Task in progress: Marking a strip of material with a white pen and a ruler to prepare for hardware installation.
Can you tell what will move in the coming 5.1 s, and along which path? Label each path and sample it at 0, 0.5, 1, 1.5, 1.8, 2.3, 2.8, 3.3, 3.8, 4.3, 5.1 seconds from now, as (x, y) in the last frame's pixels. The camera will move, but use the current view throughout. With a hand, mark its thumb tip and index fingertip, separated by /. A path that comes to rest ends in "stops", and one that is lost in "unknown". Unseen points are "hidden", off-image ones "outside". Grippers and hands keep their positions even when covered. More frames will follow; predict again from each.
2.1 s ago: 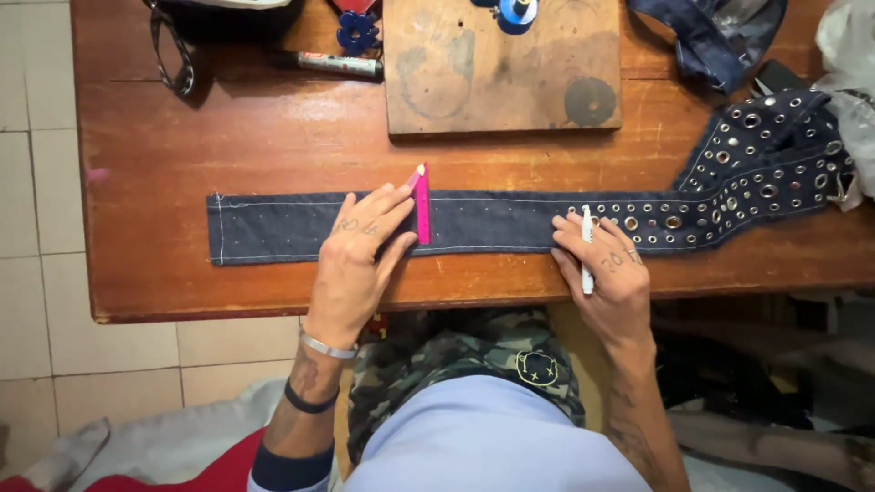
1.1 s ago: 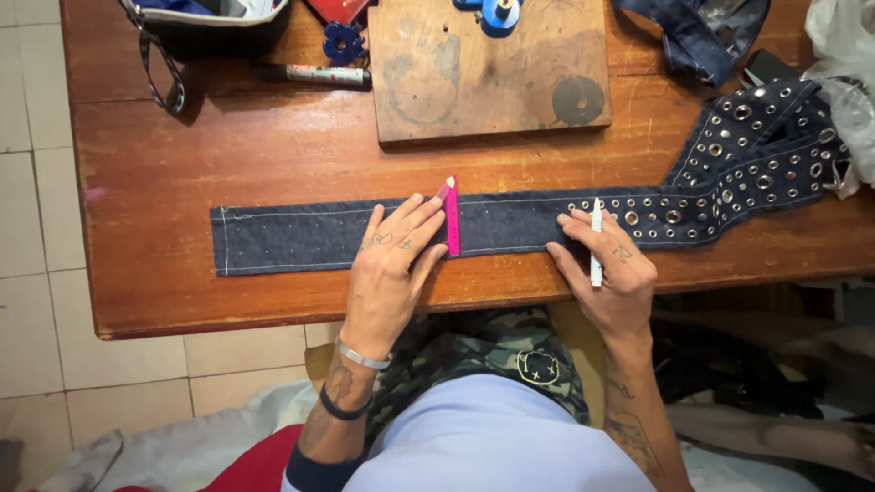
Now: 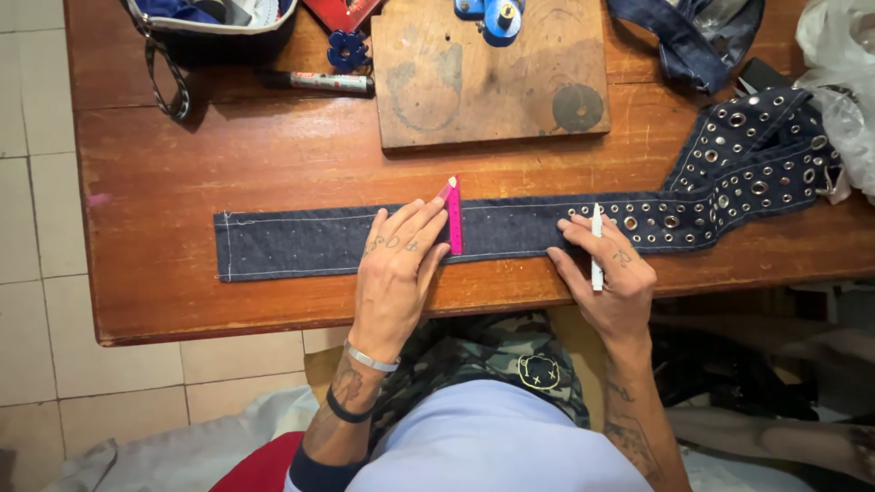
pink triangular ruler: (451, 217) (451, 219) (450, 222) (450, 216) (450, 221) (451, 223) (477, 223) stops
white marking pen: (596, 247) (596, 249) (547, 256) (507, 249) (503, 252) (563, 242) (567, 238) (570, 233) stops
left hand: (445, 250)/(445, 212) (445, 248)/(444, 210) (445, 248)/(444, 209) (444, 249)/(444, 209) (445, 250)/(445, 210) (444, 252)/(444, 212) (469, 253)/(470, 216) stops
right hand: (553, 249)/(566, 232) (553, 249)/(566, 232) (529, 242)/(529, 222) (485, 244)/(490, 242) (481, 244)/(489, 243) (533, 226)/(535, 226) (536, 240)/(546, 215) (537, 240)/(551, 211) (538, 239)/(552, 213) (537, 239)/(551, 212) (545, 238)/(558, 210)

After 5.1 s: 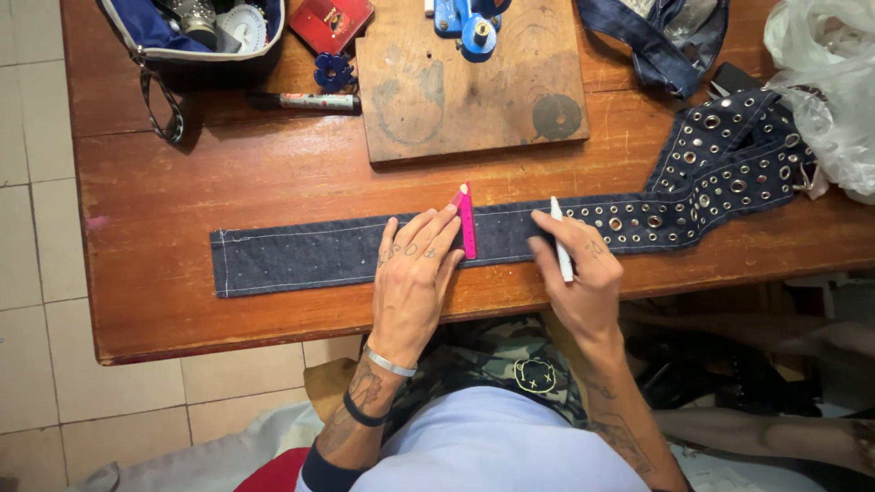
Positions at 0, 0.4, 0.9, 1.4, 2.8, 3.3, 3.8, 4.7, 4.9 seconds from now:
pink triangular ruler: (465, 224) (466, 225) (465, 226) (468, 231) (487, 224) stops
white marking pen: (561, 239) (526, 244) (516, 247) (584, 241) (573, 229) (575, 232) (580, 238) (532, 256) (528, 267)
left hand: (460, 255)/(459, 218) (461, 256)/(460, 219) (460, 259)/(459, 220) (462, 259)/(461, 222) (483, 253)/(484, 215) stops
right hand: (534, 242)/(544, 215) (507, 238)/(510, 239) (496, 241)/(504, 242) (556, 230)/(560, 230) (533, 243)/(559, 210) (534, 244)/(560, 211) (560, 232)/(565, 210) (517, 246)/(523, 245) (512, 254)/(519, 251)

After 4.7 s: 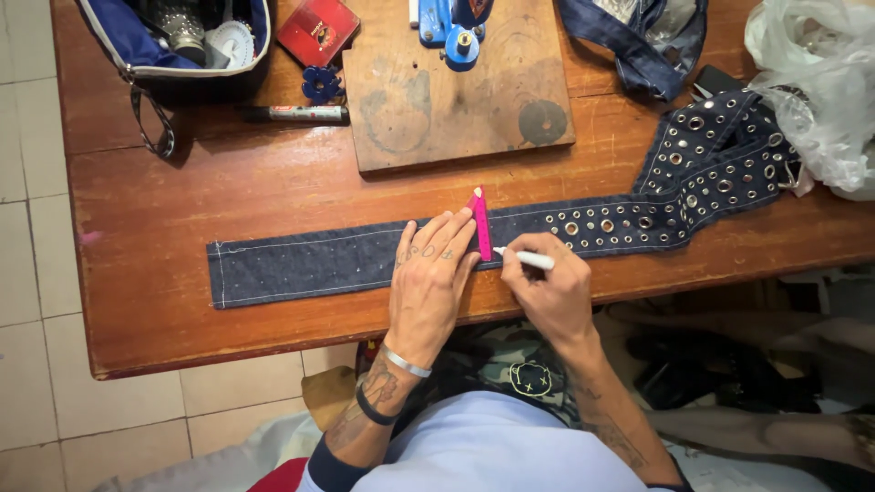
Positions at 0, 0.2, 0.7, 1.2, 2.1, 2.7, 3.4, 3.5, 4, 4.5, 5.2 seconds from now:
pink triangular ruler: (480, 227) (480, 228) (486, 228) (503, 224) (504, 224) (504, 225) (504, 225) (504, 223) (529, 227) (523, 224) (523, 217)
white marking pen: (525, 257) (521, 268) (577, 244) (580, 239) (583, 240) (561, 247) (552, 245) (562, 245) (591, 236) stops
left hand: (475, 257)/(473, 220) (476, 256)/(473, 219) (485, 254)/(483, 217) (499, 252)/(499, 214) (498, 253)/(497, 216) (499, 253)/(497, 216) (499, 254)/(497, 217) (499, 253)/(497, 217) (522, 253)/(523, 216) stops
right hand: (509, 247)/(515, 246) (504, 255)/(511, 252) (560, 238)/(565, 219) (548, 246)/(559, 221) (548, 247)/(562, 220) (546, 236)/(547, 240) (536, 236)/(544, 239) (552, 239)/(558, 240) (564, 242)/(575, 219) stops

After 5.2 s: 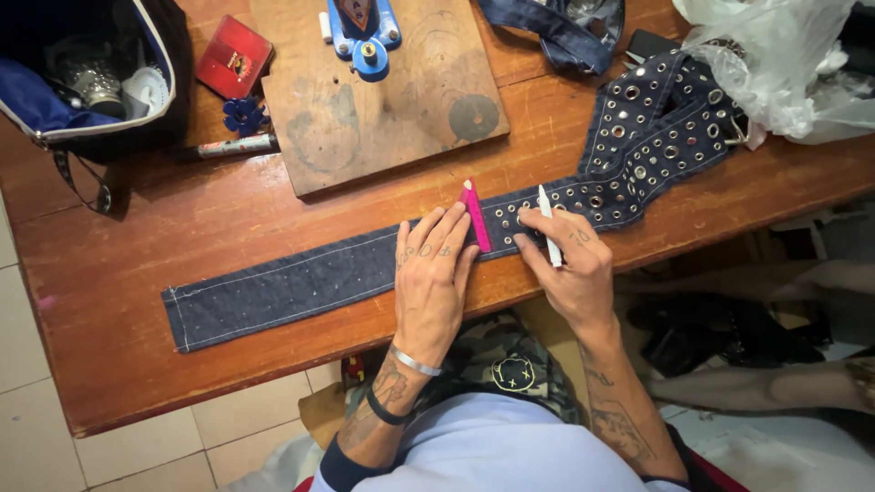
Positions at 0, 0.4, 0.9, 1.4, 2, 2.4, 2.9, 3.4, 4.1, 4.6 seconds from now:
pink triangular ruler: (474, 219) (476, 219) (473, 225) (472, 223) (470, 227) (293, 267) (86, 304) (43, 334) stops
white marking pen: (548, 225) (551, 227) (547, 239) (531, 239) (566, 232) (569, 222) (578, 211) (552, 209) (619, 227) (533, 224)
left hand: (475, 252)/(469, 214) (474, 252)/(468, 214) (474, 253)/(468, 216) (475, 253)/(466, 215) (474, 255)/(465, 218) (313, 290)/(301, 258) (127, 323)/(105, 296) (200, 352)/(184, 325) (206, 176)/(194, 145) (169, 272)/(153, 245)
right hand: (520, 240)/(525, 215) (520, 241)/(526, 216) (537, 227)/(532, 212) (516, 230)/(520, 232) (544, 225)/(543, 219) (534, 236)/(542, 208) (547, 233)/(552, 207) (531, 228)/(533, 197) (617, 230)/(625, 222) (535, 245)/(529, 227)

